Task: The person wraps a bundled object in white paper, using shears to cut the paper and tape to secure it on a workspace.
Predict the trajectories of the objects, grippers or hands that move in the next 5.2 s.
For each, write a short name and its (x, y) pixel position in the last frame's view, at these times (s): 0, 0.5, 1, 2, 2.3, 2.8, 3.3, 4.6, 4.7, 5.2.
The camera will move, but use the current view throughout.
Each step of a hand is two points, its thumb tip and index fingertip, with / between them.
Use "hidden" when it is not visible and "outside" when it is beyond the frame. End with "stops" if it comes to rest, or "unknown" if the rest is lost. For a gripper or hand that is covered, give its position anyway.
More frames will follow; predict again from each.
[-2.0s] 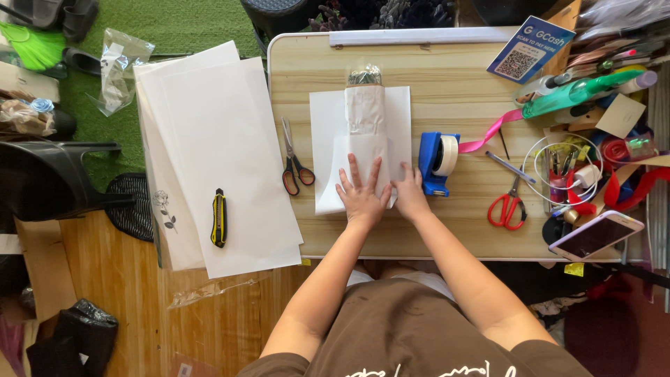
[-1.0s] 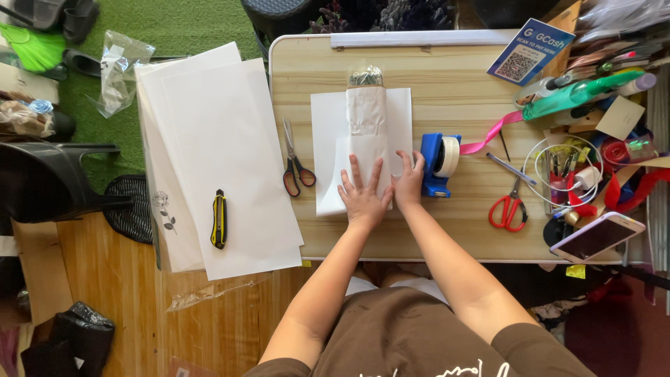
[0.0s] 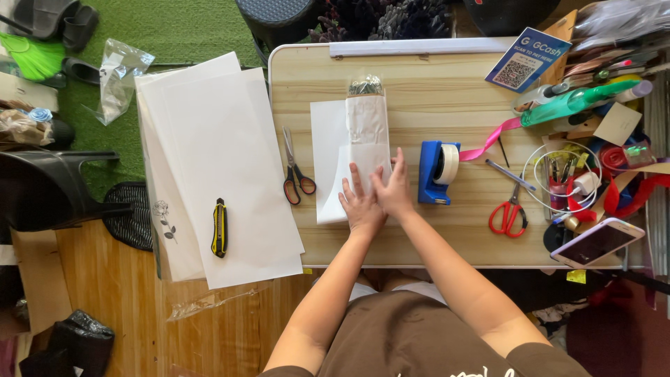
paper-wrapped green floral foam block: (367, 141) (365, 143) (366, 144) (367, 143) (366, 142) (367, 140) (367, 138) (479, 252) (483, 251) (494, 266)
small white wrapping sheet: (354, 157) (347, 159) (348, 157) (348, 156) (359, 154) (367, 151) (367, 148) (485, 255) (489, 255) (500, 269)
left hand: (391, 202)/(382, 172) (376, 212)/(332, 170) (346, 213)/(351, 208) (351, 186)/(301, 170) (345, 172)/(345, 165) (361, 177)/(355, 155) (375, 184)/(365, 166) (452, 191)/(443, 194) (462, 225)/(455, 232) (416, 296)/(415, 297)
right hand: (373, 181)/(401, 153) (346, 181)/(389, 158) (346, 181)/(390, 158) (347, 181)/(391, 159) (347, 180)/(392, 157) (365, 162)/(394, 154) (338, 155)/(393, 142) (474, 265)/(464, 225) (474, 260)/(463, 223) (494, 272)/(466, 245)

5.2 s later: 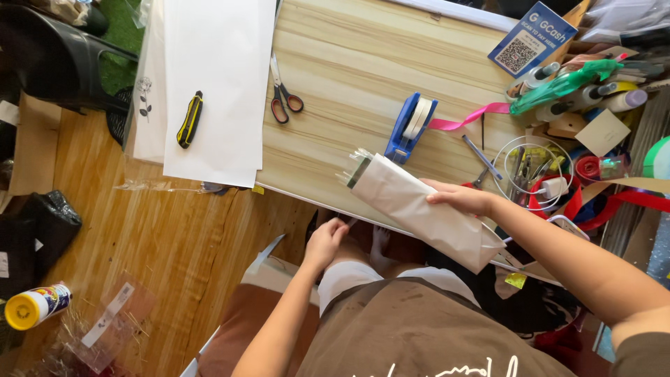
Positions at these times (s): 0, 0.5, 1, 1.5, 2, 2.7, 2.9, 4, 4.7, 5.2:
paper-wrapped green floral foam block: (424, 210) (434, 239) (445, 262) (447, 222) (430, 208) (407, 196) (416, 210) (393, 199) (408, 208) (414, 256)
small white wrapping sheet: (429, 215) (439, 243) (452, 269) (452, 227) (435, 213) (414, 202) (422, 215) (398, 203) (413, 213) (420, 261)
left hand: (348, 233)/(348, 236) (375, 190)/(372, 165) (403, 171)/(408, 159) (391, 173)/(394, 169) (363, 224)/(360, 225) (373, 189)/(366, 206) (385, 154)/(388, 170) (346, 237)/(347, 240) (391, 186)/(383, 165) (415, 162)/(417, 157)
right hand: (419, 210)/(408, 189) (436, 245)/(415, 207) (445, 277)/(424, 225) (439, 236)/(438, 184) (428, 215)/(427, 182) (405, 213)/(411, 169) (407, 219)/(409, 184) (397, 192)/(385, 184) (406, 207)/(392, 182) (410, 263)/(401, 217)

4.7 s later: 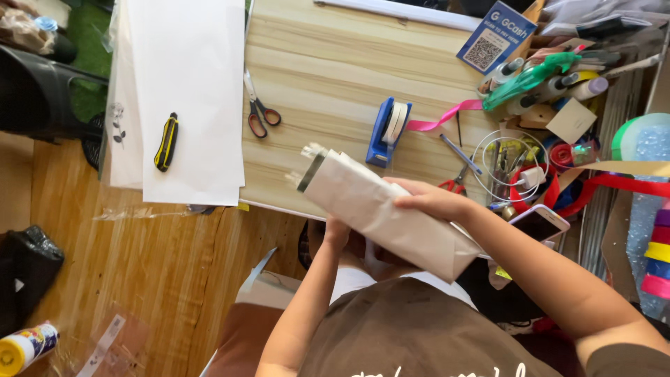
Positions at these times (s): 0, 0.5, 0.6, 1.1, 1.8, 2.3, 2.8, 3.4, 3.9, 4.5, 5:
paper-wrapped green floral foam block: (389, 216) (398, 264) (400, 257) (400, 215) (373, 195) (375, 196) (371, 204) (353, 197) (362, 198) (359, 219) (353, 255)
small white wrapping sheet: (395, 220) (404, 269) (406, 262) (405, 220) (379, 201) (382, 202) (376, 209) (359, 200) (368, 201) (364, 222) (358, 257)
left hand: (373, 194)/(363, 174) (393, 168)/(395, 163) (388, 178)/(389, 173) (386, 177)/(385, 178) (356, 213)/(357, 225) (375, 181)/(377, 177) (368, 218)/(367, 193) (352, 196)/(345, 195) (351, 197)/(349, 200) (343, 225)/(348, 219) (333, 260)/(343, 240)
right hand: (387, 215)/(371, 191) (394, 273)/(382, 225) (400, 262)/(388, 221) (402, 218)/(409, 187) (376, 206)/(387, 171) (376, 212)/(389, 174) (370, 205)/(384, 171) (389, 163)/(391, 167) (369, 233)/(373, 236) (384, 204)/(387, 192) (374, 169)/(384, 160)

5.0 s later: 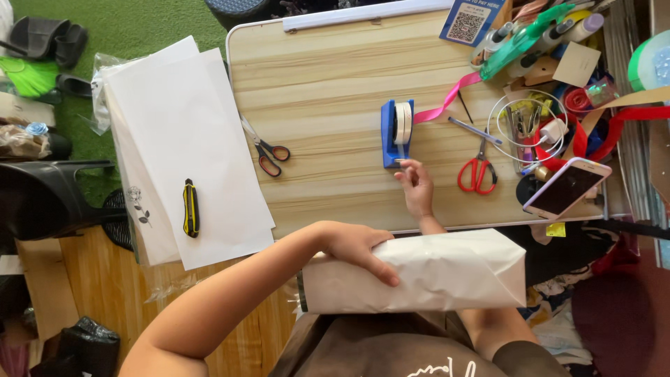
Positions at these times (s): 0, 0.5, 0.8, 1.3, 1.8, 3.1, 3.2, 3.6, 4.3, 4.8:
paper-wrapped green floral foam block: (410, 272) (402, 217) (369, 170) (374, 175) (357, 215) (366, 220) (374, 234) (380, 285) (352, 197) (312, 196)
small white wrapping sheet: (417, 273) (408, 217) (375, 170) (381, 175) (363, 216) (373, 221) (380, 236) (387, 287) (359, 198) (321, 194)
left hand: (397, 287)/(393, 257) (388, 233)/(384, 208) (364, 191)/(355, 164) (376, 207)/(362, 163) (364, 235)/(356, 202) (358, 226)/(353, 212) (364, 240)/(364, 226) (362, 296)/(367, 253) (350, 216)/(345, 187) (330, 221)/(308, 180)
right hand: (394, 175)/(401, 163) (397, 189)/(396, 177) (401, 220)/(400, 216) (409, 201)/(402, 205) (400, 154)/(404, 152) (407, 207)/(415, 204) (416, 202)/(429, 189) (394, 170)/(400, 157) (403, 210)/(411, 221) (380, 203)/(375, 205)

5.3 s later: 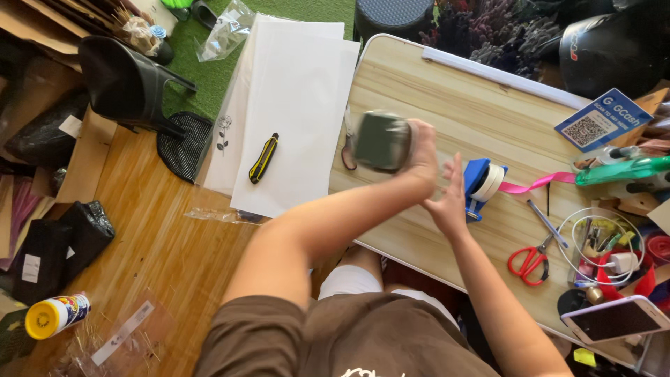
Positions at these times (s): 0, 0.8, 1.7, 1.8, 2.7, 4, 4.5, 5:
paper-wrapped green floral foam block: (389, 147) (446, 151) stops
small white wrapping sheet: (398, 157) (432, 159) (438, 157) stops
yellow and black utility knife: (264, 158) (264, 158) (236, 145) (238, 145) (99, 24) (279, 202) (290, 200) (288, 189)
large folded white paper sheets: (296, 123) (296, 123) (292, 128) (292, 128) (143, 91) (277, 111) stops
left hand: (386, 161)/(391, 141) (306, 180)/(304, 172) (243, 144)/(234, 146) (247, 137)/(243, 145) (113, 43)/(112, 36) (284, 214)/(277, 197) (300, 211)/(290, 195) (299, 197)/(290, 188)
right hand: (416, 202)/(460, 161) (416, 186)/(435, 162) (301, 174)/(324, 148) (301, 175)/(321, 150) (269, 178)/(273, 151) (311, 202)/(307, 197) (314, 201)/(308, 202) (306, 194)/(305, 198)

